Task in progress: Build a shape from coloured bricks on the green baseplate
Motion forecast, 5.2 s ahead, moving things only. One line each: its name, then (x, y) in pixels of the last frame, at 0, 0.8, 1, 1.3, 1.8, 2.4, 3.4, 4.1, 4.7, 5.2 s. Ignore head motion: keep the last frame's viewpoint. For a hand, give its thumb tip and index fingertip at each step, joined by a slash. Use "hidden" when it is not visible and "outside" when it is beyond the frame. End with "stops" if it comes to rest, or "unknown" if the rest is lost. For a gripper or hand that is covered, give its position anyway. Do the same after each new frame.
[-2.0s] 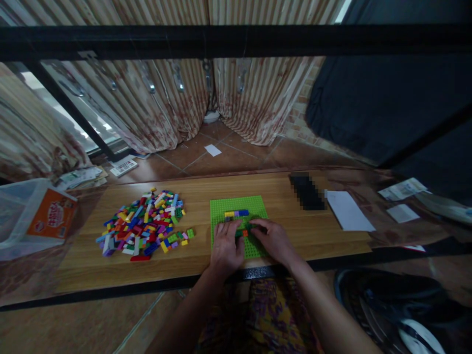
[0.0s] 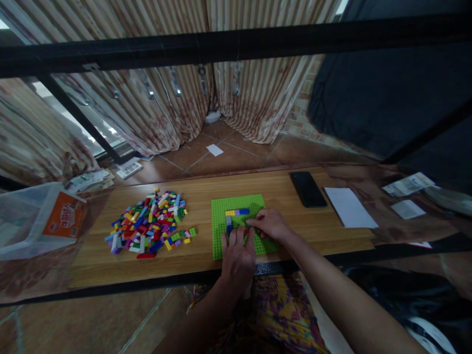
grey brick: hidden hidden hidden hidden hidden hidden hidden (232, 222) (246, 217) (246, 215)
left hand: (252, 246)/(252, 230) (252, 244)/(254, 230) (250, 246)/(250, 228) (260, 254)/(255, 231) (245, 254)/(241, 236) (135, 250)/(132, 240) (120, 247)/(116, 239) (234, 228)/(237, 219) (245, 223)/(247, 215) (243, 218)/(249, 214)
right hand: (246, 222)/(255, 226) (246, 220)/(255, 227) (253, 209)/(257, 221) (255, 211)/(256, 221) (255, 218)/(259, 226) (259, 225)/(261, 224) (257, 222)/(259, 224) (258, 219)/(255, 223) (259, 219)/(255, 222) (251, 215)/(248, 220)

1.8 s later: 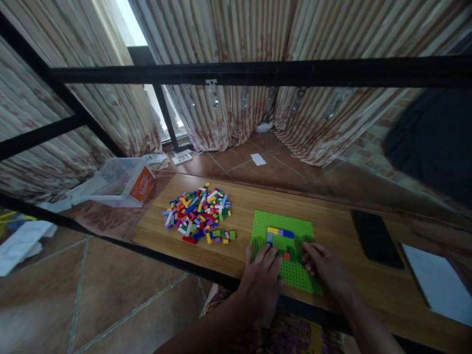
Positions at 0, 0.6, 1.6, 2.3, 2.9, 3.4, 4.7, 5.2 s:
grey brick: hidden hidden hidden (277, 239) (290, 239) stops
left hand: (284, 279)/(284, 257) (187, 231)/(186, 221) (173, 222)/(172, 214) (278, 246)/(283, 238) (288, 245)/(292, 237) (288, 239)/(295, 237) (290, 238)/(293, 240) (290, 239)/(292, 240)
right hand: (303, 244)/(303, 254) (305, 253)/(305, 253) (304, 250)/(302, 252) (308, 248)/(301, 250) (308, 247)/(301, 249) (298, 239)/(292, 243) (296, 236)/(293, 244) (296, 237)/(294, 247)

